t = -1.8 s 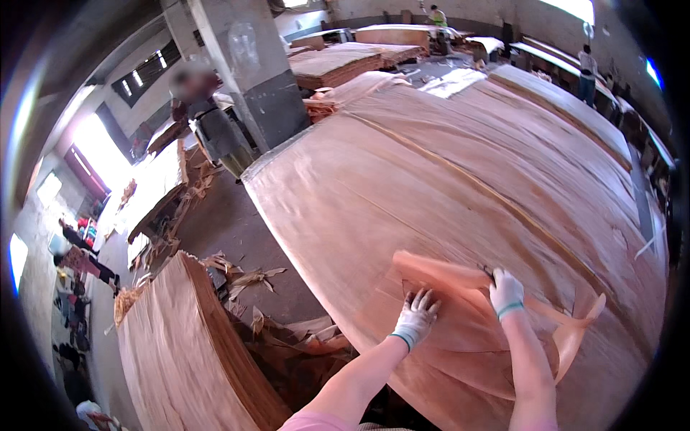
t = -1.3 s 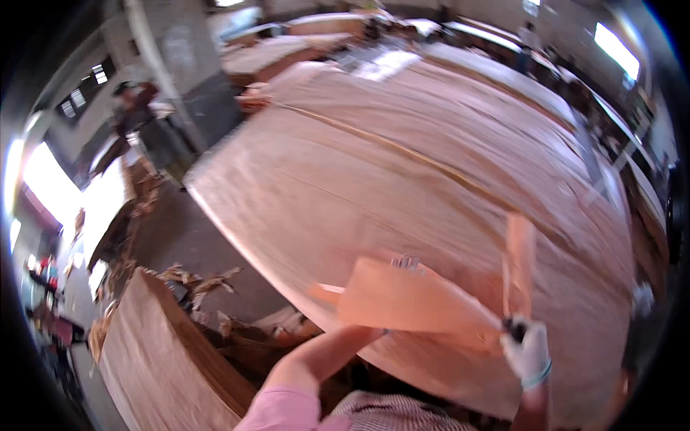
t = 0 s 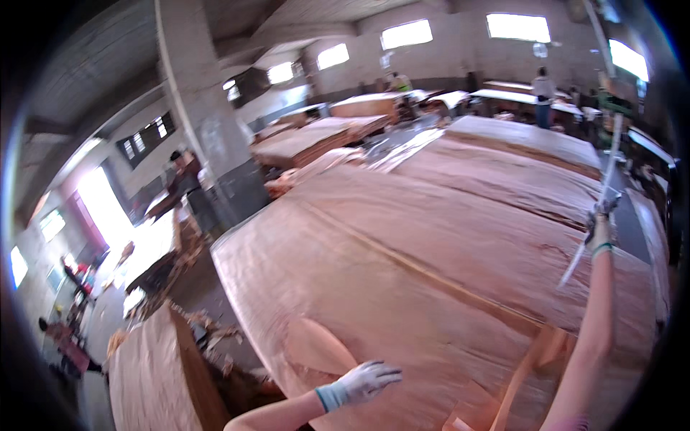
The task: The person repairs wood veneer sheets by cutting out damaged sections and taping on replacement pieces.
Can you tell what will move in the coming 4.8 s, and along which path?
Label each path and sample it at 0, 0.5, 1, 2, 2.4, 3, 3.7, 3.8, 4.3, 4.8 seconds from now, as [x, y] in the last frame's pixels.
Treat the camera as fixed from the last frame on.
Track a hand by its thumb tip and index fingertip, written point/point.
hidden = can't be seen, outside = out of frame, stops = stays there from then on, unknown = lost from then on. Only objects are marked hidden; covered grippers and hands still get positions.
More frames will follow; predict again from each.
black utility knife: [591, 224] [574, 332] [542, 414] [322, 393] [273, 367] [284, 357] [304, 346] [329, 346] [352, 357] [343, 372]
long white tape from dispenser: [604, 194] [605, 221] [472, 258] stops
short white tape strip: hidden hidden hidden [313, 399] [268, 350] [285, 346] [299, 343] [319, 348] [346, 350] [346, 361]
left hand: [387, 385]/[403, 377] [529, 327]/[534, 309] [520, 298]/[531, 302] [314, 382]/[323, 382] [269, 332]/[277, 333] [299, 319]/[302, 316] [305, 328]/[311, 316] [306, 328]/[312, 317] [342, 344]/[352, 335] [350, 348]/[359, 337]
right hand: [597, 207]/[596, 206] [558, 328]/[558, 319] [522, 423]/[516, 416] [305, 403]/[308, 400] [262, 372]/[263, 369] [275, 354]/[273, 356] [298, 349]/[301, 347] [315, 346]/[317, 342] [342, 352]/[341, 353] [342, 375]/[346, 377]

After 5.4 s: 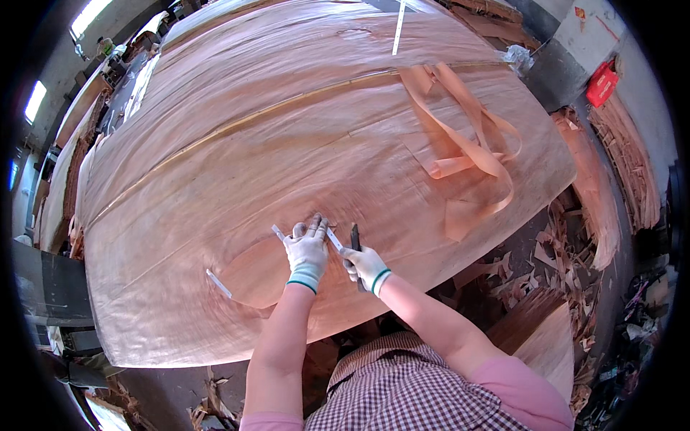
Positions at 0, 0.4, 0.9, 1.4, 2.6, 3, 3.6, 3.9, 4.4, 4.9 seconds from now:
black utility knife: [356, 244] [379, 246] [302, 284] [310, 281] [329, 280] [313, 298] [340, 281] [478, 175] [467, 165] [488, 122]
curled orange veneer offcut: [466, 151] [466, 151] [466, 151] [466, 151] [466, 151] [466, 151] [466, 151] [466, 151] [457, 150] [465, 131]
short white tape strip: [335, 240] [367, 248] [292, 285] [302, 290] hidden [302, 294] [301, 292] [301, 292] [301, 292] hidden
left hand: [323, 242]/[324, 221] [337, 249]/[321, 224] [300, 313]/[292, 292] [299, 303]/[293, 285] [318, 305]/[311, 286] [295, 315]/[281, 293] [277, 316]/[267, 296] [337, 290]/[332, 267] [454, 247]/[449, 232] [445, 181]/[417, 182]
right hand: [342, 251]/[343, 256] [368, 256]/[373, 257] [297, 291]/[308, 294] [307, 292]/[315, 295] [319, 292]/[322, 291] [303, 310]/[306, 299] [344, 285]/[344, 277] [477, 191]/[485, 168] [478, 166]/[473, 159] [492, 130]/[489, 121]

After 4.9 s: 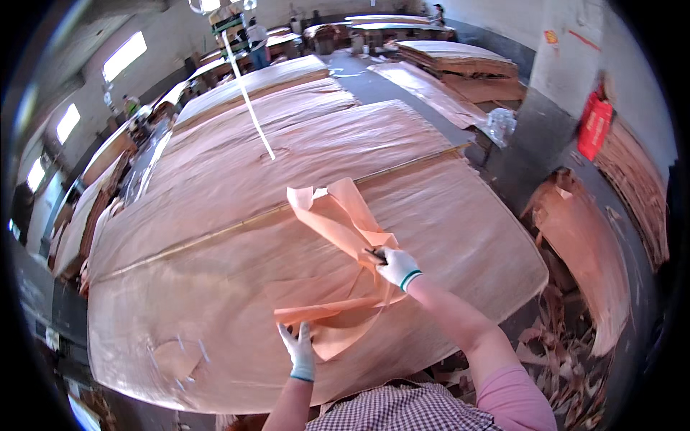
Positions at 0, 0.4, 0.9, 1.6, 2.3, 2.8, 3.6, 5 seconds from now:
black utility knife: [376, 255] [376, 265] [370, 213] [391, 221] [434, 297] [421, 358] [391, 374] [544, 366]
curled orange veneer offcut: [345, 269] [339, 274] outside hidden hidden hidden hidden hidden
long bamboo stick: [270, 212] [270, 212] [270, 212] [243, 250] [242, 221] [289, 270] [309, 339] [459, 278]
large pink veneer sheet: [280, 248] [280, 248] [280, 248] [280, 248] [227, 290] [215, 306] [292, 340] [457, 248]
left hand: [304, 326]/[283, 322] [325, 302]/[317, 300] outside [292, 414]/[292, 425] [283, 394]/[283, 393] [274, 412]/[274, 410] outside [471, 351]/[464, 352]
right hand: [378, 266]/[381, 253] [381, 273]/[376, 268] [373, 216]/[368, 211] [395, 223]/[395, 217] [422, 307]/[426, 298] [410, 368]/[414, 361] [391, 379]/[396, 372] [544, 365]/[540, 369]

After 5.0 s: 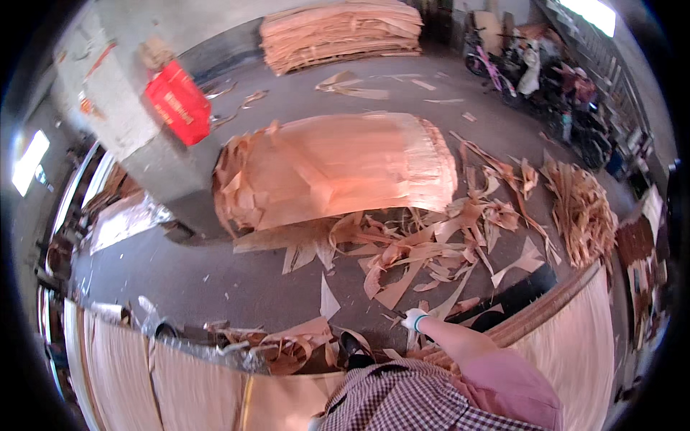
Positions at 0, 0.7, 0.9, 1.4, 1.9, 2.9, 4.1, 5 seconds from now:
black utility knife: [403, 317] [375, 188] [375, 179] [386, 92] [360, 169] hidden outside outside
rectangular orange veneer piece: [340, 167] [340, 167] [334, 174] [333, 159] [293, 238] hidden outside outside
left hand: [327, 412]/[329, 411] [303, 321]/[305, 326] [319, 315]/[323, 320] [350, 330]/[353, 329] [401, 383]/[399, 383] outside unknown
right hand: [400, 322]/[406, 319] [374, 175]/[374, 181] [374, 170]/[372, 174] [379, 94]/[380, 95] unknown

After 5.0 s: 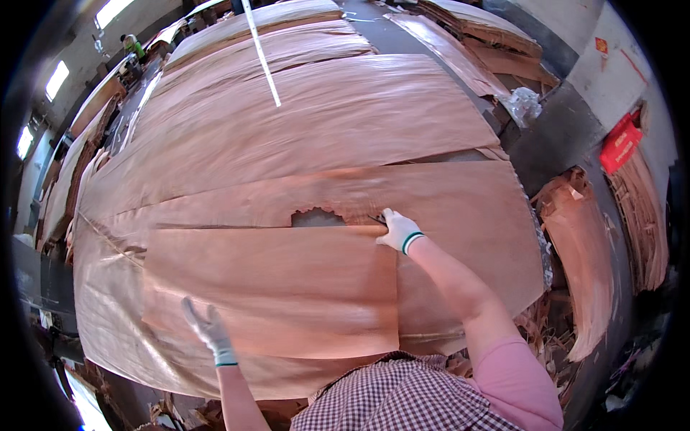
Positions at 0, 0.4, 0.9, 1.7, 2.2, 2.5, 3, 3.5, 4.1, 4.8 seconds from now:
black utility knife: [381, 220] [356, 210] [296, 244] [374, 227] [259, 228] [366, 208] [362, 190] [337, 351] [336, 235] [278, 139]
rectangular orange veneer piece: [275, 291] [263, 273] [251, 264] [251, 264] [251, 264] [251, 264] [261, 263] [222, 286] [254, 306] [249, 329]
long white tape from dispenser: [262, 54] [262, 54] [262, 54] [262, 54] [262, 54] [262, 54] [262, 54] [262, 54] [262, 54] [237, 35]
left hand: [209, 308]/[184, 299] [270, 264]/[254, 247] [259, 248]/[246, 234] [297, 247]/[284, 227] [298, 246]/[293, 229] [298, 247]/[293, 229] [295, 248]/[291, 231] [214, 272]/[200, 257] [255, 324]/[258, 317] [225, 135]/[229, 130]
right hand: [379, 237]/[386, 221] [360, 215]/[363, 210] [306, 248]/[310, 244] [388, 223]/[386, 220] [267, 222]/[271, 217] [366, 212]/[376, 209] [368, 195]/[370, 186] [344, 353]/[337, 347] [325, 250]/[321, 245] [262, 145]/[258, 138]

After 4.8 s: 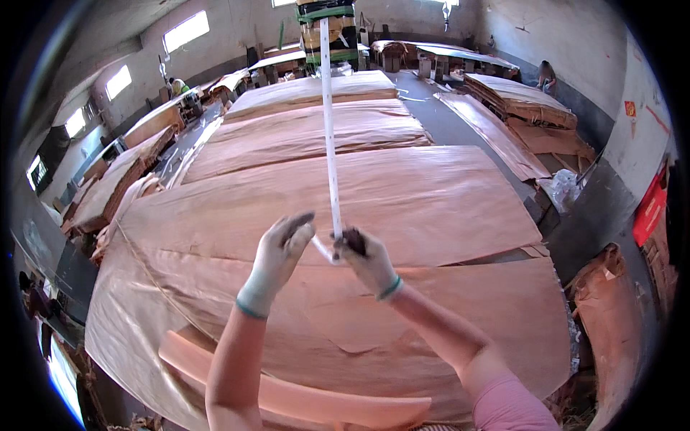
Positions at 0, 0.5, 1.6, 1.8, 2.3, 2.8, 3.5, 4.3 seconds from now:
black utility knife: [354, 242] [418, 356] [336, 355] [342, 347] [416, 357] [425, 323] [400, 310] [374, 352]
long white tape from dispenser: [329, 135] [337, 158] stops
short white tape strip: hidden [389, 342] [317, 334] [331, 344] [394, 366] [416, 315] [381, 293] [357, 350]
left hand: [306, 232]/[309, 227] [265, 267]/[306, 263] [304, 313]/[297, 297] [313, 325]/[313, 309] [364, 402]/[368, 396] [409, 320]/[412, 304] [365, 316]/[356, 289] [348, 355]/[350, 333]
right hand: [338, 245]/[334, 237] [396, 367]/[375, 344] [323, 360]/[324, 365] [338, 357]/[337, 358] [408, 347]/[403, 346] [415, 325]/[412, 328] [392, 311]/[389, 316] [364, 354]/[362, 362]

